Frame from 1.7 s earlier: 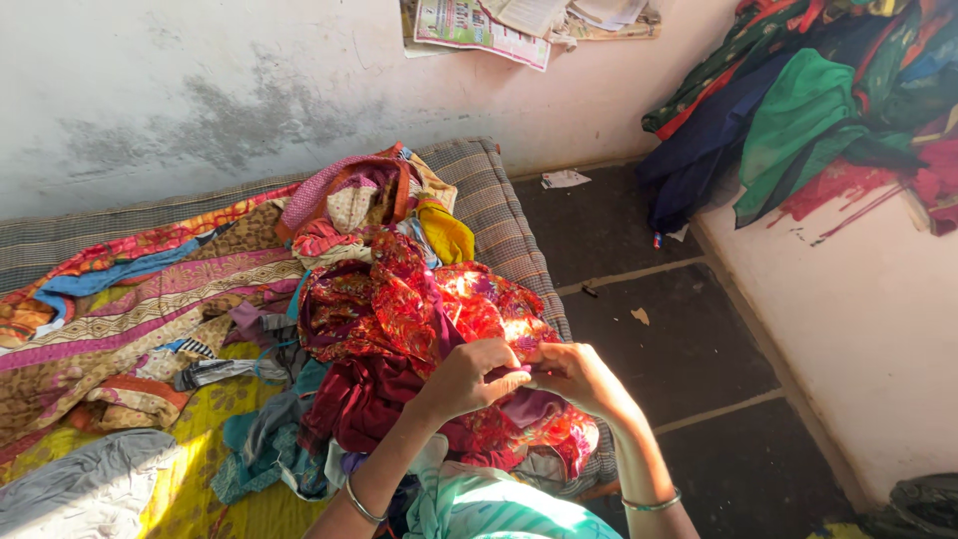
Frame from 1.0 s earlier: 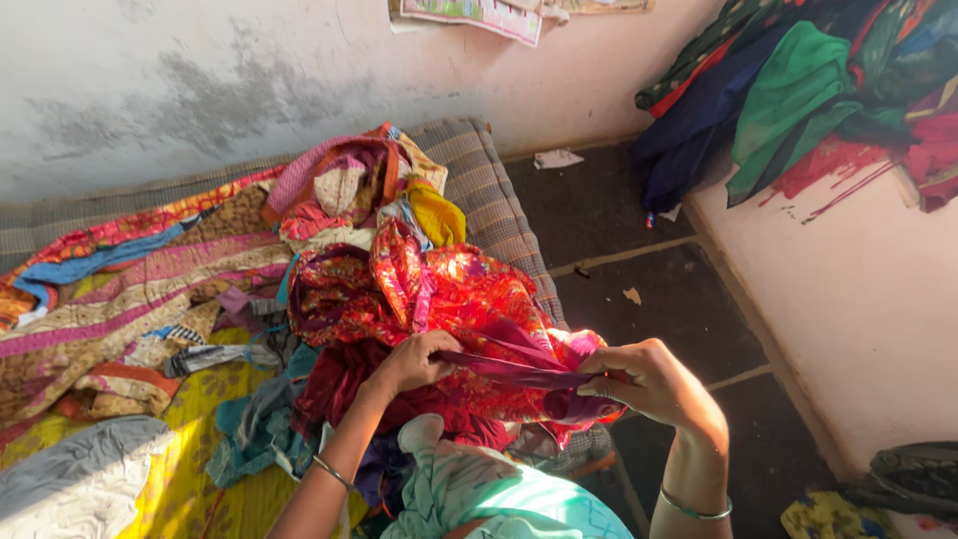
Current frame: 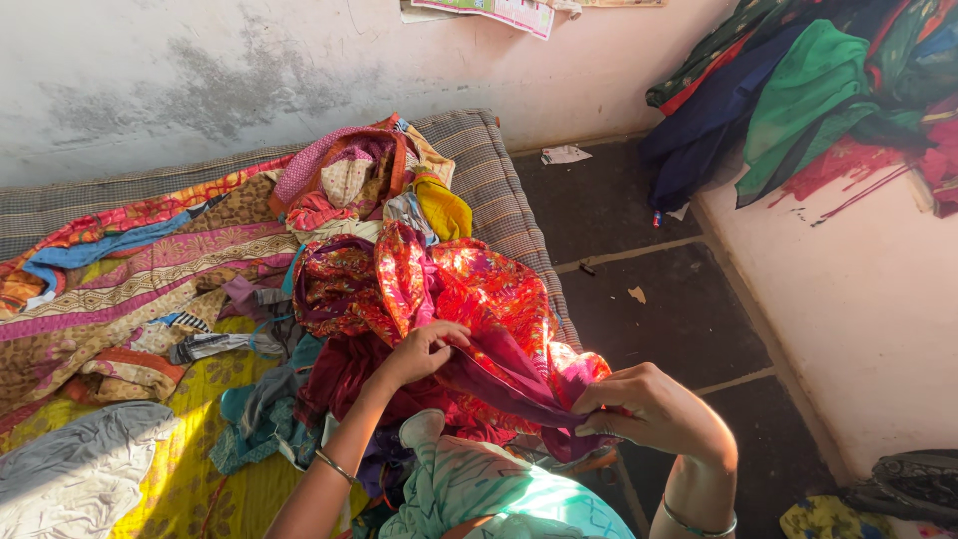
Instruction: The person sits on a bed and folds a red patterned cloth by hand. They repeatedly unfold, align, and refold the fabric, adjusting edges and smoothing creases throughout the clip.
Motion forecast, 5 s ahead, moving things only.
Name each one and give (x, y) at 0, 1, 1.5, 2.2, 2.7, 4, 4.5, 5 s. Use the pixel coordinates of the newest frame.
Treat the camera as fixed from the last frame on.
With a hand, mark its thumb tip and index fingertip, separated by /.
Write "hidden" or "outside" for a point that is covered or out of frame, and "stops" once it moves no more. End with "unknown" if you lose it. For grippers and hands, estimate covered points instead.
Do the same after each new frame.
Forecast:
red patterned cloth with purple border: (472, 311) (468, 309) (477, 323) (474, 326) (443, 298) (488, 326) (465, 316) (468, 316)
left hand: (447, 351)/(461, 345) (462, 374)/(482, 364) (406, 284)/(406, 278) (413, 296)/(407, 294) (500, 336)/(500, 327) (462, 404)/(447, 383) (534, 363)/(535, 310) (548, 409)/(545, 387)
right hand: (585, 429)/(575, 412) (582, 427)/(577, 413) (601, 376)/(593, 366) (579, 334)/(582, 327) (503, 349)/(510, 332) (645, 343)/(651, 329) (634, 371)/(637, 352) (622, 377)/(626, 356)

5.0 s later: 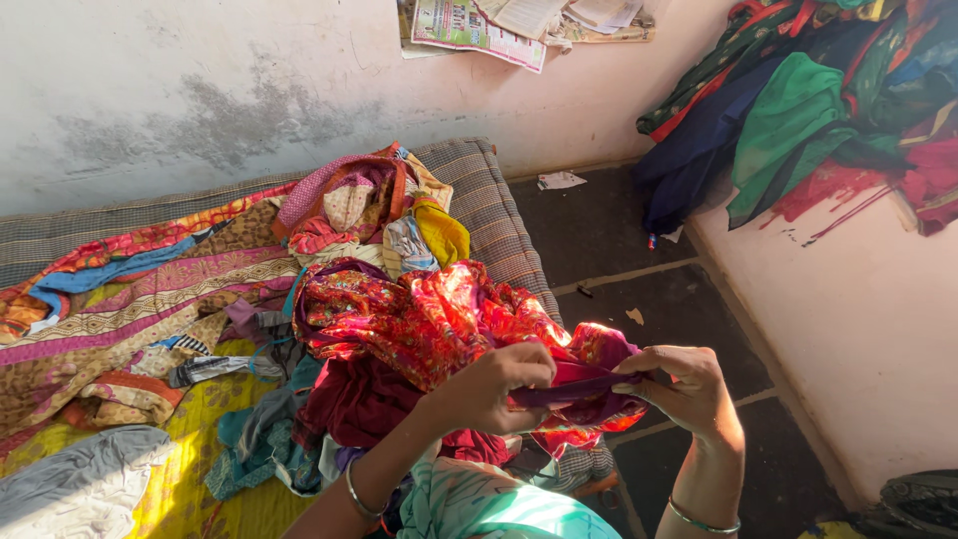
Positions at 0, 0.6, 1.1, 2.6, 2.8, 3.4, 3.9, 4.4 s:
red patterned cloth with purple border: (467, 329) (472, 348) (463, 327) (496, 346) (491, 347) (507, 348) (445, 310) (449, 318)
left hand: (544, 420)/(542, 399) (452, 451)/(441, 447) (528, 398)/(516, 385) (489, 353)/(494, 332) (470, 339)/(469, 327) (478, 323)/(472, 317) (507, 328)/(501, 318) (524, 353)/(522, 345)
right hand: (618, 389)/(620, 368) (619, 382)/(619, 365) (632, 393)/(636, 374) (629, 386)/(632, 370) (626, 373)/(630, 355) (633, 301)/(645, 293) (538, 364)/(541, 350) (526, 353)/(530, 337)

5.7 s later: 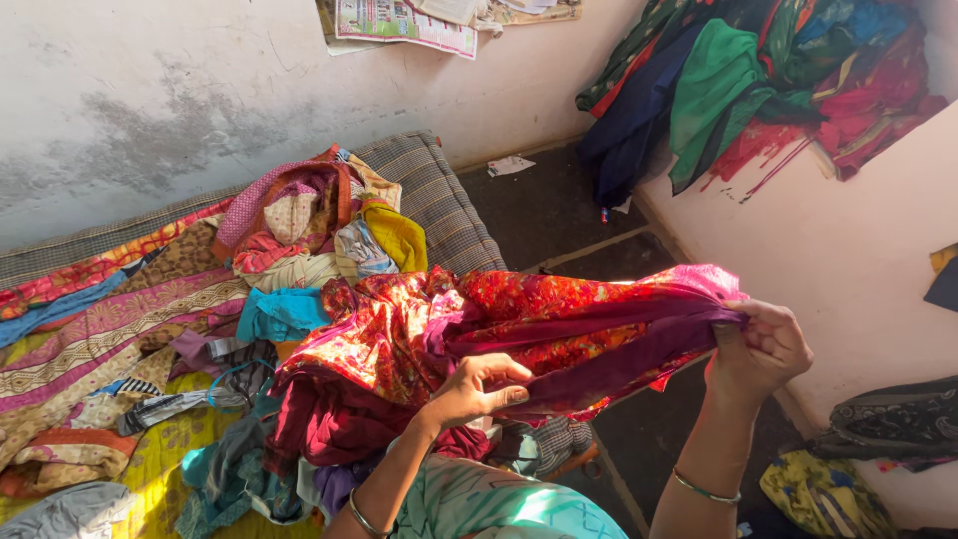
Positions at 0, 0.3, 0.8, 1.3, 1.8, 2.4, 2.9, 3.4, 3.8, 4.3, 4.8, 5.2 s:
red patterned cloth with purple border: (501, 326) (500, 328) (506, 326) (505, 334) (503, 339) (492, 335) (425, 325) (418, 334) (507, 326) (533, 330) (514, 343) (480, 348)
left hand: (521, 394)/(528, 378) (500, 380)/(499, 370) (499, 370)/(502, 353) (412, 310)/(405, 305) (416, 345)/(408, 349) (419, 319)/(414, 319) (482, 337)/(479, 333) (494, 323)/(491, 318) (498, 343)/(488, 348) (490, 354)/(483, 332) (425, 343)/(414, 325) (396, 318)/(381, 300)
right hand: (718, 305)/(738, 306) (715, 304)/(734, 309) (712, 308)/(731, 308) (682, 289)/(697, 281) (654, 266)/(664, 257) (613, 252)/(625, 248) (495, 342)/(498, 326) (517, 334)/(509, 316) (643, 308)/(640, 285) (707, 301)/(722, 286) (690, 279)/(697, 273) (598, 296)/(603, 282)

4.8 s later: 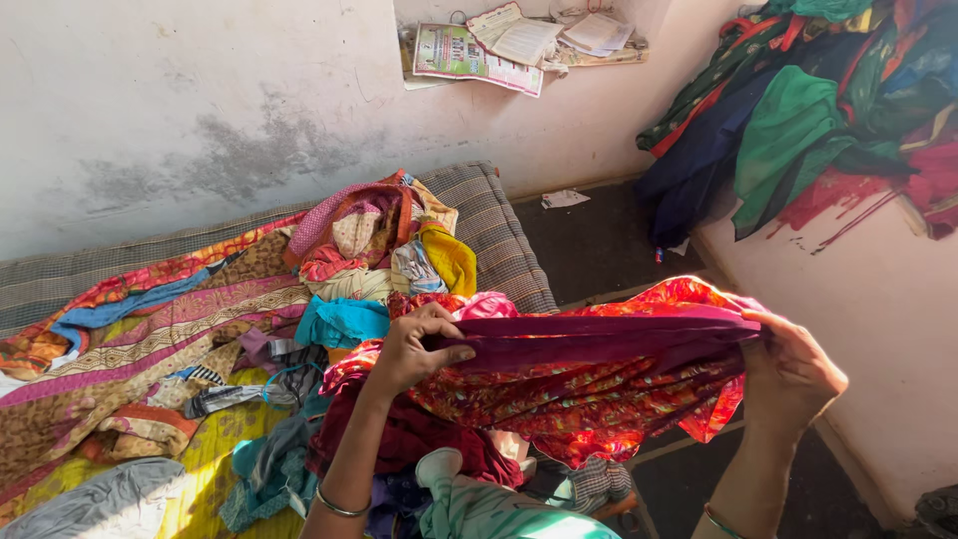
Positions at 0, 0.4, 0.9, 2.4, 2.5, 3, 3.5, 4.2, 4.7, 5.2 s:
red patterned cloth with purple border: (557, 367) (522, 370) (492, 358) (573, 353) (577, 352) (598, 360) (562, 369) (542, 376) (545, 372) (560, 371)
left hand: (471, 358)/(461, 341) (445, 332)/(432, 315) (517, 363)/(519, 352) (547, 374)/(555, 379) (555, 365)/(562, 369) (583, 366)/(579, 352) (459, 289)/(461, 289) (515, 313)/(442, 283) (473, 305)/(448, 292) (433, 354)/(436, 341)
right hand: (744, 318)/(751, 312) (645, 329)/(652, 316) (530, 380)/(529, 358) (756, 340)/(762, 336) (750, 346)/(766, 340) (743, 358)/(748, 347) (702, 343)/(703, 324) (645, 377)/(648, 363) (665, 365)/(670, 353) (712, 334)/(718, 315)

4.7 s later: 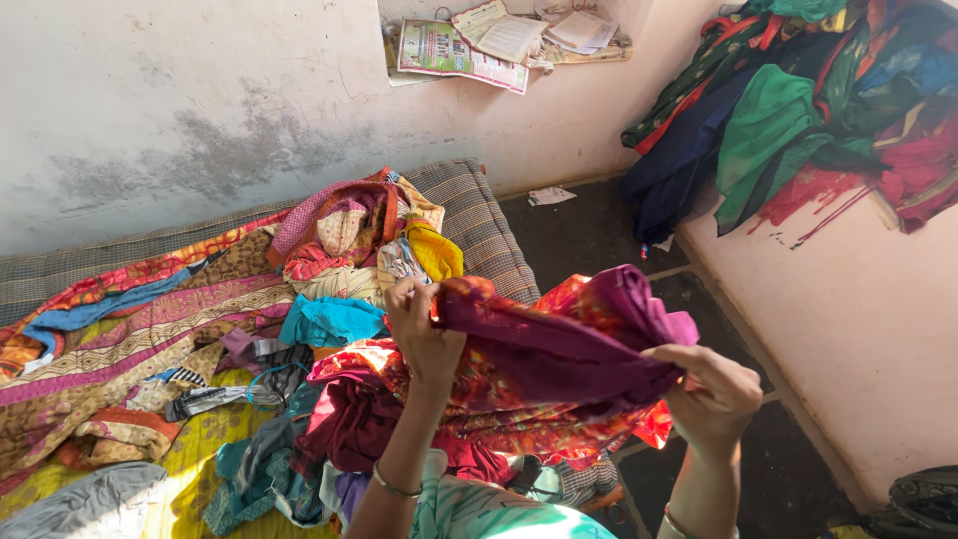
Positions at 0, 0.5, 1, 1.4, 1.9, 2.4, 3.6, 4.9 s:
red patterned cloth with purple border: (536, 367) (550, 367) (551, 365) (554, 359) (552, 357) (553, 362) (553, 368) (504, 377)
left hand: (464, 300)/(439, 288) (424, 351)/(427, 338) (444, 347)/(440, 344) (453, 362)/(448, 359) (458, 402)/(454, 388) (461, 383)/(455, 373) (449, 364)/(453, 361) (507, 357)/(506, 356)
right hand: (653, 359)/(658, 346) (699, 328)/(704, 310) (701, 324)/(714, 309) (706, 316)/(716, 302) (711, 319)/(725, 305) (708, 321)/(717, 307) (701, 317)/(706, 304) (544, 393)/(539, 370)

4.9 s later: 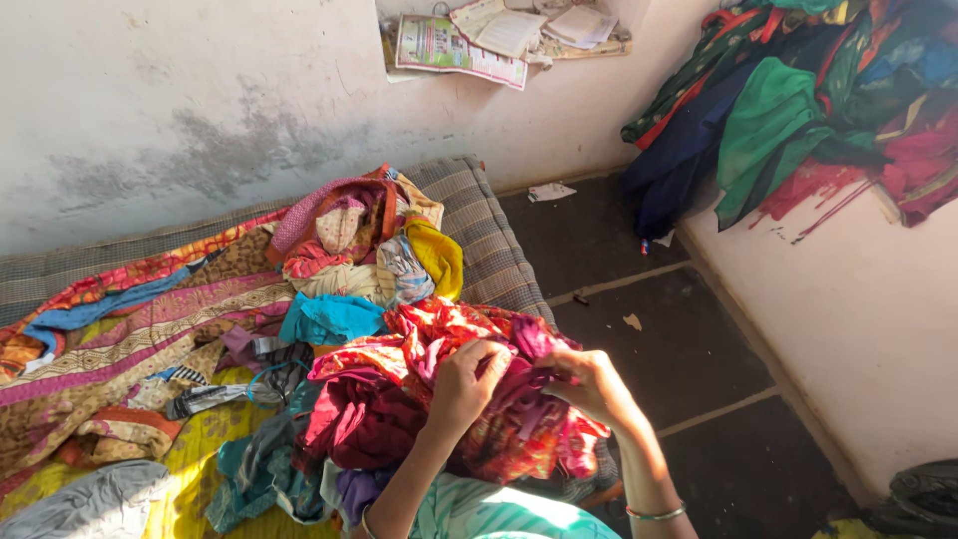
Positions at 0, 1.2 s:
red patterned cloth with purple border: (501, 374) (493, 345)
left hand: (504, 354)/(503, 354) (526, 388)/(530, 343)
right hand: (542, 390)/(537, 367) (615, 352)/(602, 327)

